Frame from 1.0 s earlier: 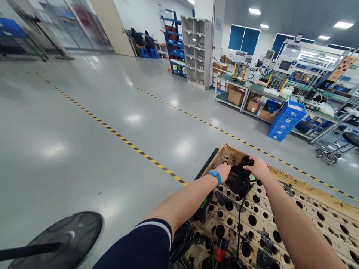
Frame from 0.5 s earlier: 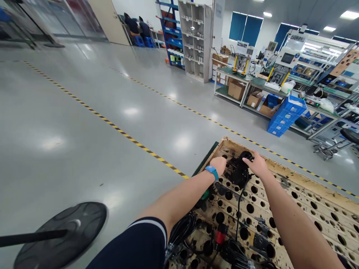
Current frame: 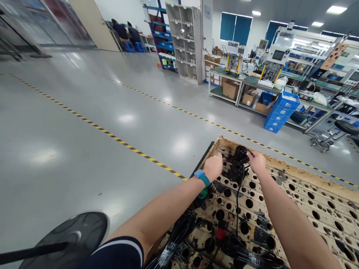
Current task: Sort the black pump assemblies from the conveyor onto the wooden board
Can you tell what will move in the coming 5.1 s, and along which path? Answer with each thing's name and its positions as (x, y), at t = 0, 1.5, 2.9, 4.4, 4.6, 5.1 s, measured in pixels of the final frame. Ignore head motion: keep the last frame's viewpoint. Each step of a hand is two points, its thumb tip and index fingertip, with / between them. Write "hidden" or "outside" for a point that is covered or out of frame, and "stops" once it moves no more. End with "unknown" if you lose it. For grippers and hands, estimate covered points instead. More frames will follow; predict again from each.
coiled black cable with controller and adapter: hidden (246, 252) hidden outside outside outside
right hand: (248, 154)/(247, 157) outside/(264, 252) unknown

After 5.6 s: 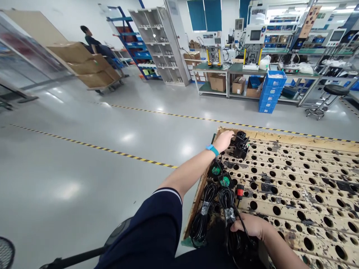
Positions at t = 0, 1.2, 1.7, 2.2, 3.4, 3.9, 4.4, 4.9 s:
coiled black cable with controller and adapter: (229, 214) (233, 217) (238, 198) (227, 204) (219, 215) (222, 211) (222, 207) (224, 195)
left hand: (231, 136)/(234, 137) (236, 183)/(230, 169) (233, 176)/(229, 167) (234, 195)/(229, 179) unknown
right hand: (234, 232)/(239, 229) (234, 239)/(242, 239) (235, 206)/(240, 212) (226, 215)/(227, 220) (242, 247)/(236, 225) (267, 230)/(267, 224) (256, 222)/(250, 204) (259, 223)/(252, 209)

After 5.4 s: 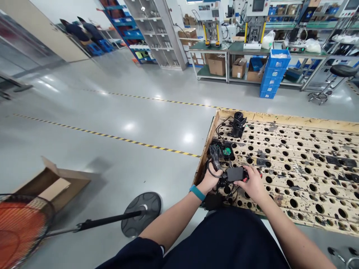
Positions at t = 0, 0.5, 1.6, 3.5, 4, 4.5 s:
coiled black cable with controller and adapter: (217, 164) (217, 177) (214, 182) hidden hidden hidden
left hand: (222, 169)/(218, 160) (215, 184)/(213, 168) (220, 159)/(227, 143) unknown
right hand: (237, 181)/(242, 167) (231, 202)/(236, 195) (242, 164)/(251, 158) outside unknown

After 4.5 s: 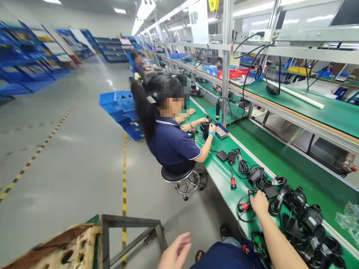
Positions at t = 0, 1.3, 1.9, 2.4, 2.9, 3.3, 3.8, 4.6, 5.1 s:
black pump assembly: (256, 176) (256, 176) (256, 176) (256, 176) (256, 176) (259, 167) (255, 167) (252, 189) (247, 194)
left hand: (190, 245)/(190, 238) (255, 189)/(249, 199) (254, 196)/(244, 192) (255, 189)/(251, 194) (251, 181)/(246, 187) (251, 178)/(246, 185) (254, 174)/(251, 183) (254, 178)/(253, 181) (245, 181)/(242, 180)
right hand: (252, 196)/(257, 193) (264, 188)/(271, 190) (269, 197)/(263, 181) (269, 193)/(263, 181) (268, 200)/(261, 184) (263, 185)/(262, 174) (255, 176)/(257, 165) (257, 197)/(252, 182) (260, 208)/(247, 187)

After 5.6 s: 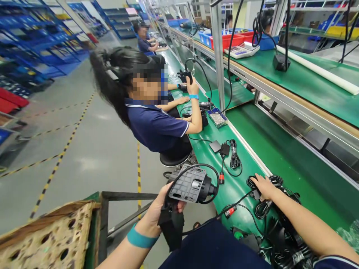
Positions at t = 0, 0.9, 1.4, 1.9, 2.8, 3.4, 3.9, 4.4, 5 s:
black pump assembly: (190, 185) (160, 212) outside hidden hidden hidden hidden hidden hidden
left hand: (174, 183)/(175, 195) (130, 223)/(140, 227) outside unknown

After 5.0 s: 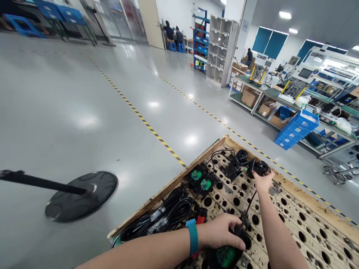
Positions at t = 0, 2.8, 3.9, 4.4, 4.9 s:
black pump assembly: (236, 164) (236, 164) (235, 157) (236, 169) hidden
black pump assembly: (259, 169) (256, 170) (252, 166) (253, 168) (255, 167)
left hand: (248, 256)/(246, 235) (227, 191)/(229, 183) (247, 165)/(250, 160) (249, 159)/(247, 160) unknown
right hand: (254, 170)/(267, 170) (257, 175)/(263, 171) (254, 169)/(259, 163) stops

